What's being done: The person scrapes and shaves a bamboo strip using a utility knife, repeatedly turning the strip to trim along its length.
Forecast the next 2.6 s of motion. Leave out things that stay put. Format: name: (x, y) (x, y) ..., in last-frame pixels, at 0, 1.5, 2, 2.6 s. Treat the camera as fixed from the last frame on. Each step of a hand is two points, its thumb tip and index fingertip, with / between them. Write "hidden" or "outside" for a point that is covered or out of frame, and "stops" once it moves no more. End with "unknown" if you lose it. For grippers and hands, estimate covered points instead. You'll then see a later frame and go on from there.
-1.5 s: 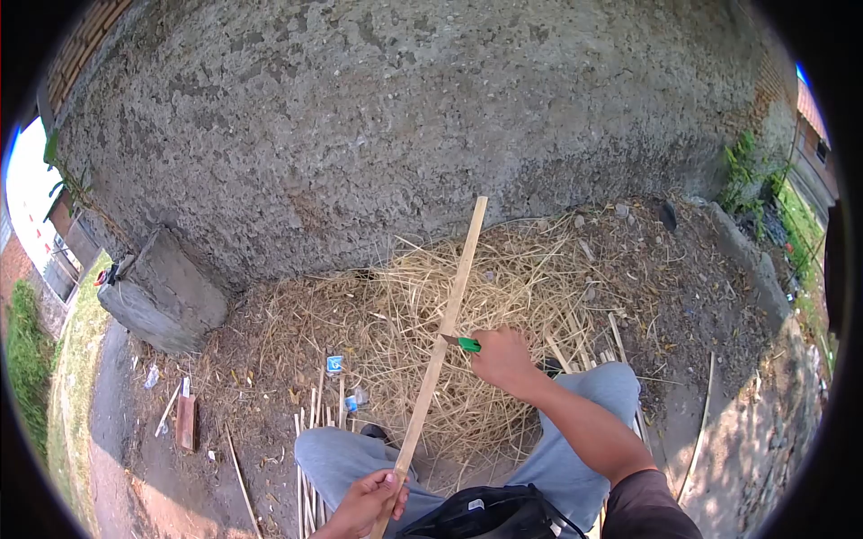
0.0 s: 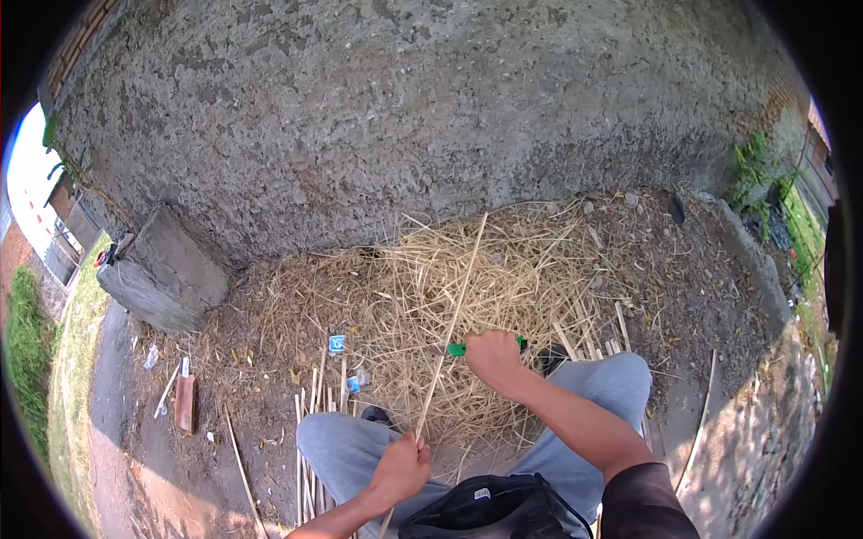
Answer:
long flat bamboo strip: (436, 380) (422, 360) stops
green utility knife: (479, 348) (463, 367) (460, 363) (464, 344)
left hand: (424, 450)/(416, 453) (425, 405)/(414, 407) (422, 403)/(413, 410) (427, 403)/(417, 403)
right hand: (474, 346)/(477, 350) (457, 366)/(462, 366) (456, 362)/(458, 357) (458, 343)/(462, 342)

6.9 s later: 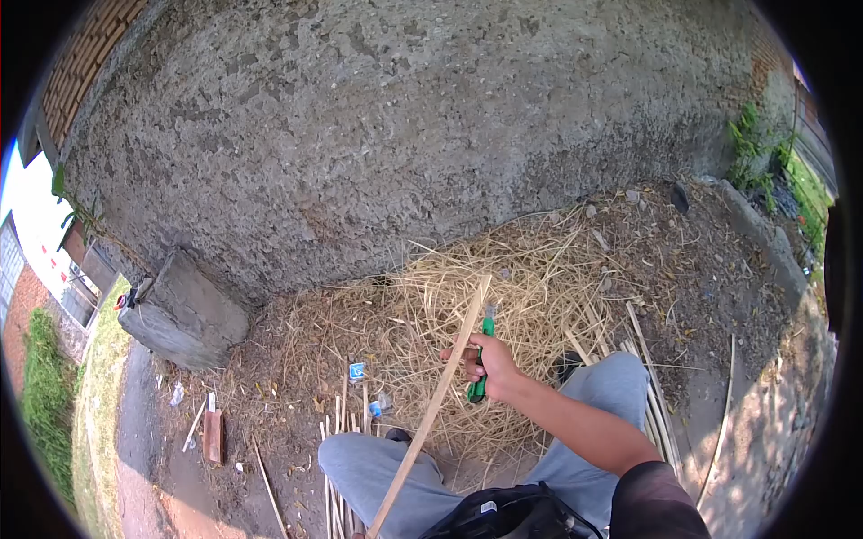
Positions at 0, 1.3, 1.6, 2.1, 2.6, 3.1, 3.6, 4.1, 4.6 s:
long flat bamboo strip: (430, 414) (430, 391) (444, 406) (431, 437) (431, 439) (399, 451) (403, 438) (415, 407) (444, 379)
green utility knife: (483, 353) (500, 325) (492, 335) (483, 351) (484, 357) (517, 350) (507, 348) (530, 316) (506, 313)
left hand: outside (451, 395)/(427, 415) (460, 425)/(445, 431) (443, 454)/(430, 458) (443, 460)/(427, 467) (400, 486)/(395, 487) (406, 464)/(399, 469) (432, 433)/(413, 436) (467, 383)/(452, 387)
right hand: (471, 332)/(459, 341) (480, 327)/(497, 328) (486, 336)/(491, 341) (477, 353)/(482, 356) (479, 363)/(482, 365) (513, 352)/(515, 350) (495, 361)/(502, 358) (526, 324)/(529, 320) (476, 302)/(474, 315)

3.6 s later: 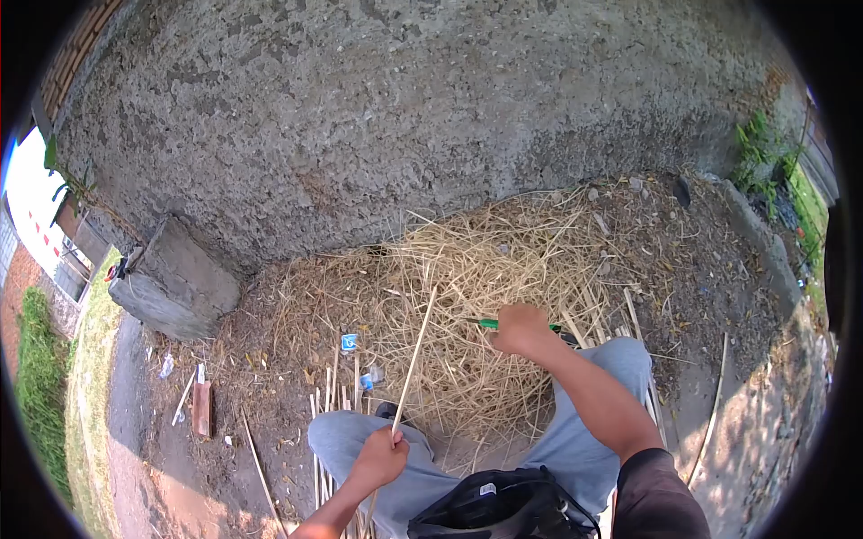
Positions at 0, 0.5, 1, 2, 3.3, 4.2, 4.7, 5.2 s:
long flat bamboo strip: (399, 415) (415, 384) (446, 354) (457, 360) (483, 359) (487, 354) (479, 355) (443, 348)
green utility knife: (510, 325) (535, 293) (512, 288) (526, 275) (577, 254) (572, 252) (566, 250) (491, 316)
left hand: (402, 442)/(395, 447) (432, 411)/(413, 414) (471, 360)/(454, 363) (461, 317)/(465, 322) (458, 389)/(455, 382) (481, 391)/(475, 399) (468, 397)/(474, 404) (453, 362)/(459, 361)
right hand: (497, 337)/(505, 335) (531, 301)/(535, 297) (483, 275)/(479, 288) (499, 264)/(499, 272) (559, 230)/(558, 240) (555, 230)/(554, 242) (549, 228)/(556, 233) (489, 317)/(490, 310)

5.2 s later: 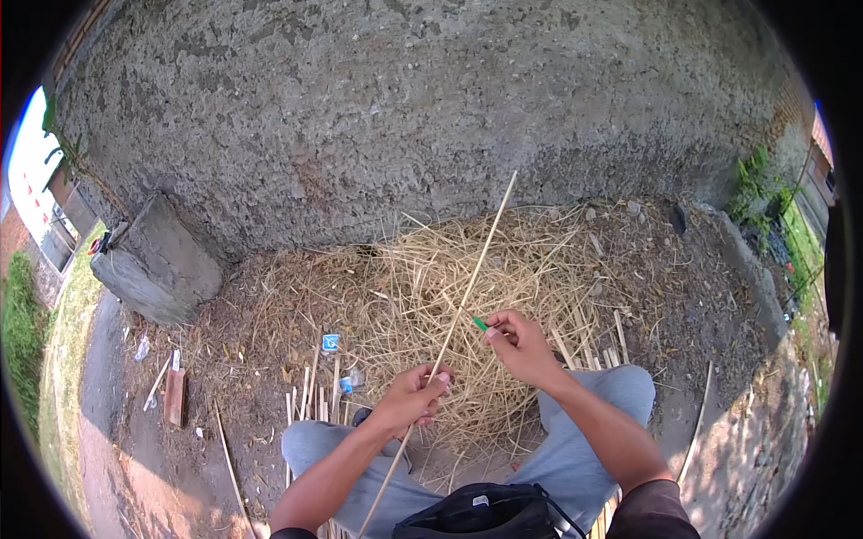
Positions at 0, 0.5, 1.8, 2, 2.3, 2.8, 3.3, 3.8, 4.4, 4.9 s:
long flat bamboo strip: (438, 361) (433, 360) (427, 359) (429, 360) (439, 366) (438, 399) (402, 404) (414, 359) (457, 327) (469, 343)
green utility knife: (491, 331) (466, 363) (456, 354) (462, 346) (482, 311) (512, 295) (542, 283) (515, 302) (529, 293) (530, 294)
left hand: (448, 378)/(454, 376) (455, 383)/(442, 392) (442, 400)/(426, 397) (442, 403)/(430, 400) (441, 413)/(430, 407) (408, 490)/(394, 485) outside/(348, 538) (394, 468)/(378, 470) (443, 375)/(426, 372) (443, 438)/(417, 395)
right hand: (490, 333)/(490, 325) (461, 365)/(465, 356) (451, 360)/(453, 354) (455, 348)/(457, 341) (474, 314)/(478, 310) (508, 298)/(511, 299) (538, 288)/(537, 287) (515, 314)/(519, 309) (511, 267)/(503, 269) (507, 276)/(508, 280)

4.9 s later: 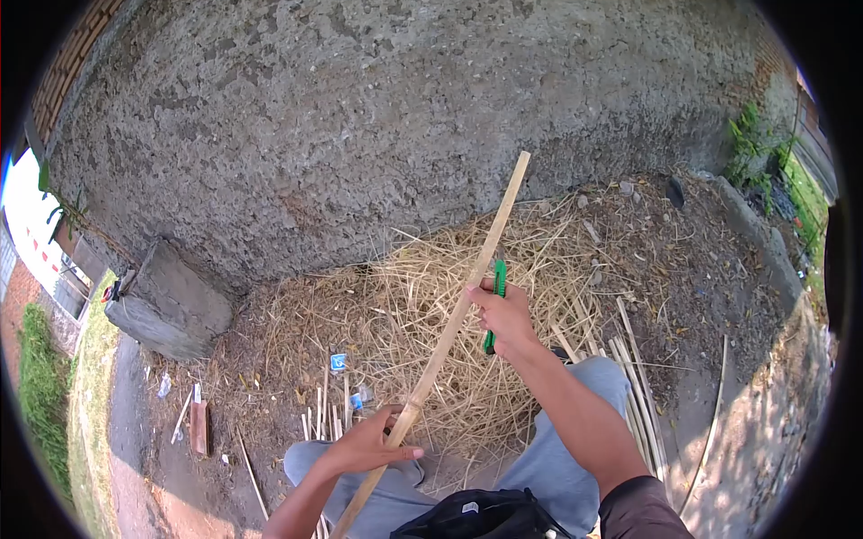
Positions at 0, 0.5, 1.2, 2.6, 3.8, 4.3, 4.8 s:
long flat bamboo strip: (438, 357) (438, 357) (454, 352) (442, 368) (428, 364) (421, 361) (422, 381)
green utility knife: (496, 302) (504, 292) (512, 291) (499, 300) (468, 309) (443, 366) (450, 360)
left hand: (420, 449)/(399, 409) (408, 444)/(408, 428) (427, 395)/(436, 388) (427, 379)/(430, 404) (442, 409)/(421, 411) (432, 404)/(410, 411) (418, 417)/(410, 421)
right hand: (470, 287)/(472, 291) (478, 272)/(482, 277) (490, 270)/(497, 276) (476, 282)/(480, 280) (464, 312)/(469, 309) (438, 369)/(447, 364) (440, 362)/(448, 357)

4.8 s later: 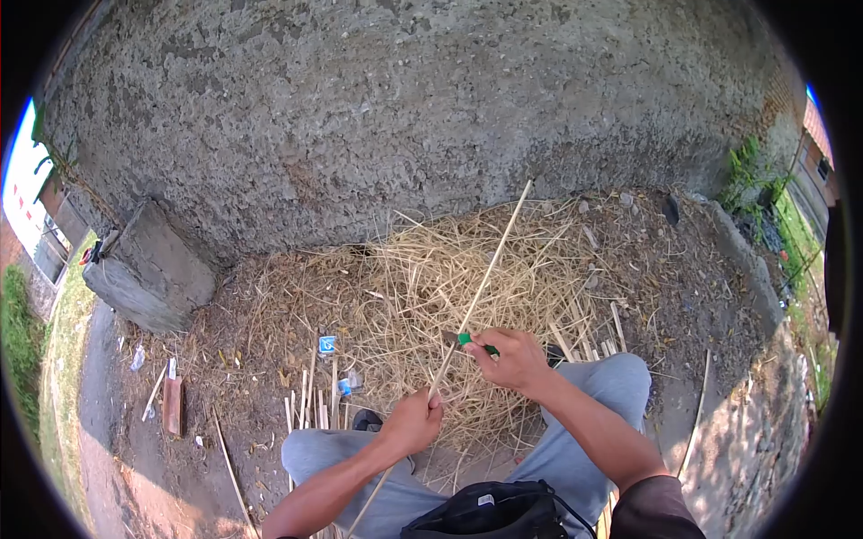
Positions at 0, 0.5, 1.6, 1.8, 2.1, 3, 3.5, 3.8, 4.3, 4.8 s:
long flat bamboo strip: (444, 367) (435, 357) hidden hidden hidden (473, 323) (492, 315) (487, 324) (482, 341) (480, 345)
green utility knife: (480, 345) (485, 338) hidden hidden hidden (556, 263) (542, 300) (533, 303) (536, 307) (531, 310)
left hand: (439, 406)/(429, 410) (419, 432)/(411, 432) unknown

